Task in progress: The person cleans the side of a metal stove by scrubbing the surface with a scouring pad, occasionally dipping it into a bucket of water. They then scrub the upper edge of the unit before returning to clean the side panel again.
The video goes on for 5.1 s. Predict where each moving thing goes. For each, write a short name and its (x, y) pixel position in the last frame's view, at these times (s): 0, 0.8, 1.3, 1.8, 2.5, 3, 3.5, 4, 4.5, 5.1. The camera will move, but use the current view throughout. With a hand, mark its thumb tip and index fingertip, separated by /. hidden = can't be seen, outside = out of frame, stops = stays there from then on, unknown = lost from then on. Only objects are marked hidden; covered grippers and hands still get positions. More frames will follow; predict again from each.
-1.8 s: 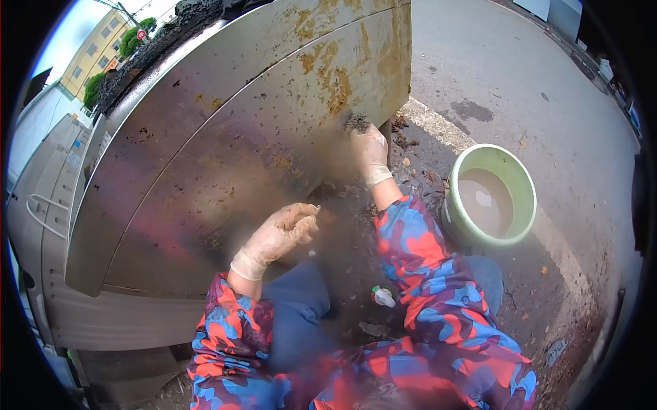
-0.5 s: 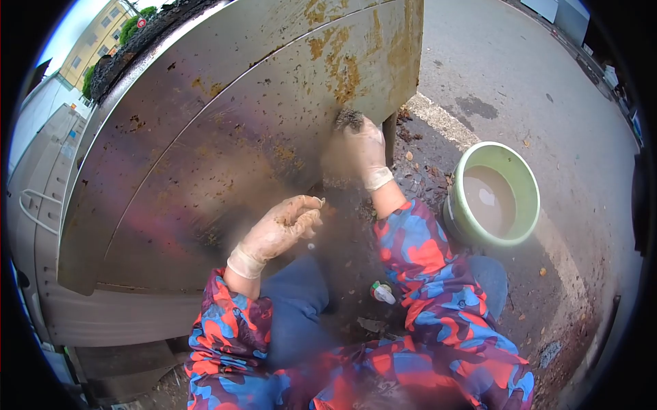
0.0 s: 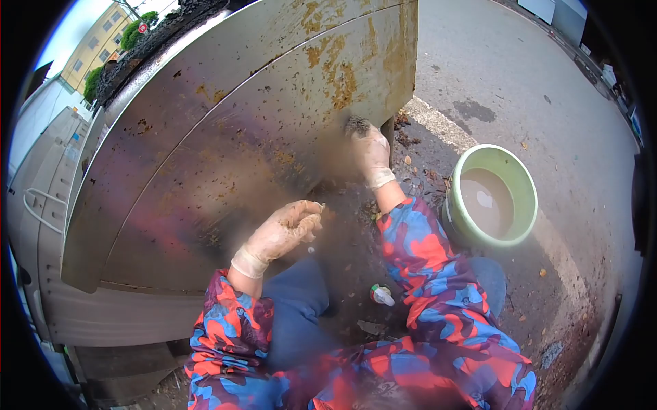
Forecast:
steel wool scouring pad: (356, 128) (334, 171) (300, 186) (299, 104) (326, 116) (335, 110) (359, 124) (355, 123) (364, 118) (392, 106)
left hand: (316, 219)/(321, 212) (314, 217)/(311, 210) (300, 189)/(305, 182) (336, 116)/(346, 97) (353, 140)/(358, 132) (361, 145)/(360, 135) (373, 148)/(369, 134) (364, 144)/(357, 131) (374, 141)/(366, 127) (395, 115)/(384, 102)
right hand: (347, 134)/(355, 126) (336, 170)/(344, 165) (308, 218)/(310, 187) (401, 256)/(402, 242) (432, 258)/(439, 248) (424, 247)/(431, 237) (425, 246)/(423, 233) (424, 243)/(421, 229) (418, 243)/(417, 231) (417, 235)/(424, 229)

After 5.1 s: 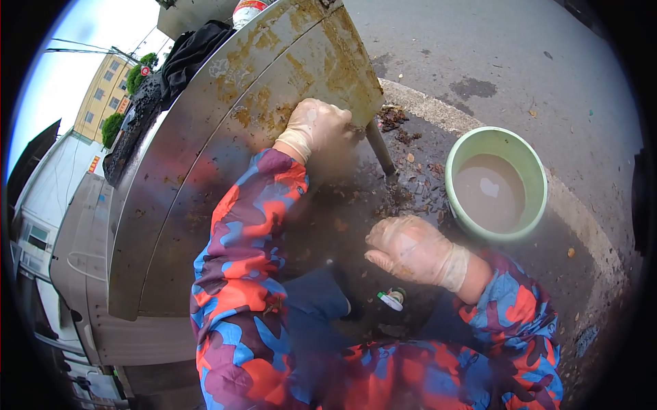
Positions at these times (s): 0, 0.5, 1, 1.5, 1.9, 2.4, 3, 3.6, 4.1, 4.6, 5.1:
steel wool scouring pad: (344, 127) (333, 123) (339, 107) (318, 95) (274, 125) (264, 134) (274, 112) (293, 91) (289, 95) (292, 94) (284, 95)
left hand: (349, 135)/(336, 125) (340, 132)/(328, 123) (331, 109)/(325, 106) (306, 91)/(303, 91) (259, 124)/(258, 120) (250, 133)/(242, 136) (262, 96)/(258, 100) (279, 76)/(277, 80) (278, 77)/(274, 79) (278, 80)/(275, 81) (271, 77)/(268, 79)
right hand: (370, 258)/(383, 249) (375, 259)/(387, 249) (371, 262)/(385, 253) (374, 255)/(386, 248) (366, 257)/(379, 249) (373, 262)/(388, 253) (379, 264)/(392, 255) (369, 266)/(383, 255) (375, 266)/(390, 255) (370, 267)/(386, 256) (378, 271)/(392, 259)

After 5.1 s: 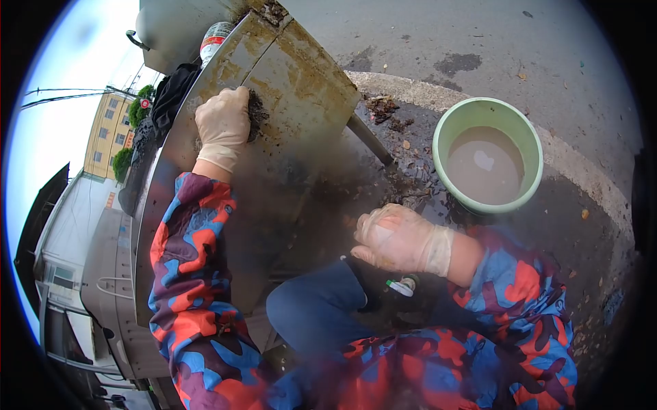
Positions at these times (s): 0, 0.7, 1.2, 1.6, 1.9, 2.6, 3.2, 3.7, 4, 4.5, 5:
steel wool scouring pad: (254, 114) (250, 125) (249, 120) (234, 105) (213, 146) (203, 138) (219, 123) (225, 134) (257, 57) (276, 152) (308, 235)
left hand: (239, 101)/(238, 103) (233, 116)/(232, 119) (233, 109)/(231, 111) (219, 89)/(217, 91) (195, 134)/(194, 135) (186, 122)/(184, 124) (202, 107)/(200, 110) (209, 119)/(208, 123) (245, 36)/(244, 38) (262, 148)/(261, 149) (301, 222)/(296, 220)
right hand: (357, 256)/(372, 244) (350, 260)/(368, 246) (356, 260)/(374, 246) (355, 257)/(373, 246) (355, 264)/(371, 251) (355, 262)/(374, 247) (358, 265)/(371, 249) (360, 263)/(376, 250) (368, 255)/(384, 246) (370, 271)/(388, 259) (345, 278)/(347, 245)

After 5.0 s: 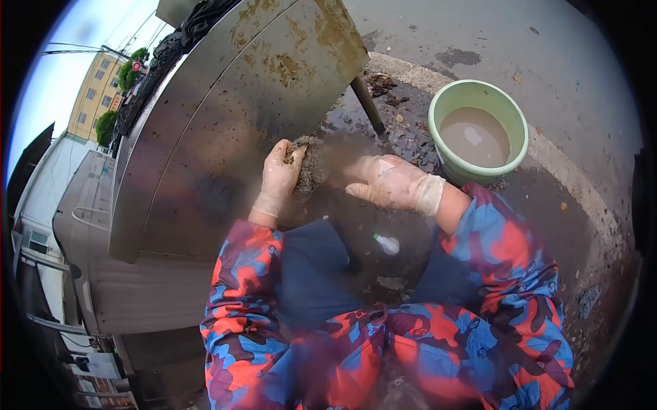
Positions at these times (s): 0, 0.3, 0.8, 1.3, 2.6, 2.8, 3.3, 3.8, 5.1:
steel wool scouring pad: (308, 165) (317, 159) (308, 158) (314, 146) (266, 142) (272, 132) (289, 140) (296, 137) (236, 119)
left hand: (304, 150)/(298, 149) (308, 155)/(310, 147) (300, 170)/(303, 153) (325, 166)/(321, 142) (208, 172)/(209, 165) (214, 172)/(214, 165) (216, 172)/(219, 164) (218, 170)/(219, 163) (222, 169)/(224, 163)
right hand: (349, 194)/(351, 169) (317, 178)/(330, 149) (310, 149)/(305, 152) (313, 144)/(312, 141) (270, 147)/(275, 140) (274, 137)/(279, 130) (285, 145)/(293, 143) (294, 156)/(295, 145) (241, 124)/(239, 106)

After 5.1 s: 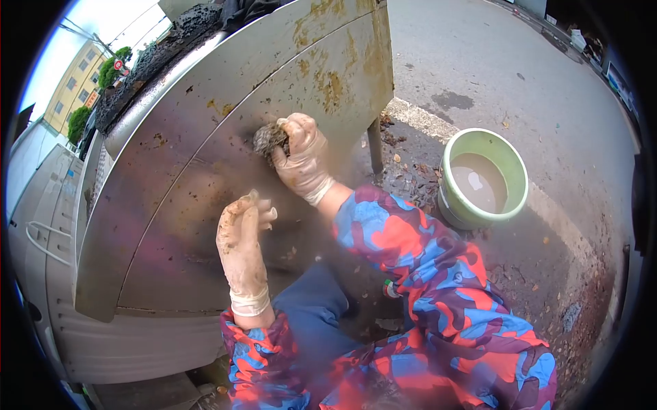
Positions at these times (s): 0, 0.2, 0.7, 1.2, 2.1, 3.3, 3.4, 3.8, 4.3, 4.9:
steel wool scouring pad: (270, 140) (343, 93) (342, 65) (364, 78) (350, 64) (346, 60) (355, 61) (368, 64) (336, 51) (351, 63)
left hand: (250, 207)/(252, 198) (257, 210)/(258, 201) (281, 201)/(284, 194) (290, 193)/(292, 187) (285, 201)/(287, 194) (301, 196)/(302, 189) (299, 197)/(301, 190) (294, 204)/(296, 198) (301, 205)/(304, 198) (304, 199)/(307, 194)
right hand: (272, 148)/(280, 124) (345, 83)/(359, 84) (340, 62)/(354, 60) (366, 63)/(374, 67) (347, 60)/(365, 55) (346, 55)/(364, 47) (356, 55)/(374, 51) (368, 57)/(384, 59) (335, 51)/(354, 39) (348, 64)/(368, 54)

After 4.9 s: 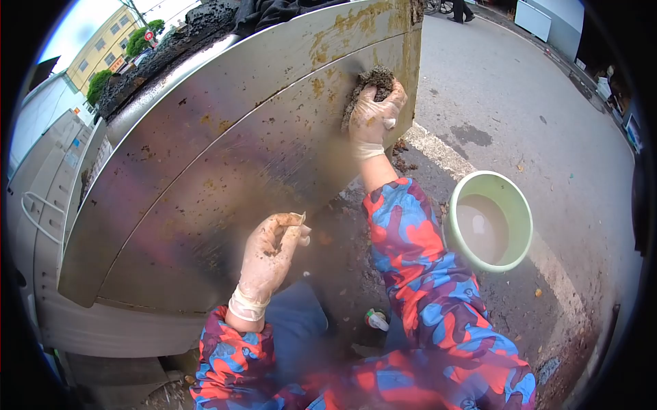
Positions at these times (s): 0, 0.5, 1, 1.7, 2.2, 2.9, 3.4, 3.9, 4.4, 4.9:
steel wool scouring pad: (373, 87) (362, 95) (346, 96) (359, 141) (369, 103) (380, 100) (376, 115) (381, 121) (381, 87) (341, 54)
left hand: (296, 229)/(301, 223) (304, 230)/(308, 223) (307, 236)/(310, 228) (298, 237)/(304, 229) (282, 241)/(287, 234) (270, 242)/(274, 236) unknown
right hand: (370, 87)/(393, 80) (357, 97)/(380, 92) (344, 96)/(365, 91) (352, 136)/(360, 137) (361, 104)/(371, 108) (378, 105)/(397, 105) (369, 119)/(389, 119) (372, 117)/(383, 113) (376, 92)/(389, 91) (336, 56)/(358, 44)

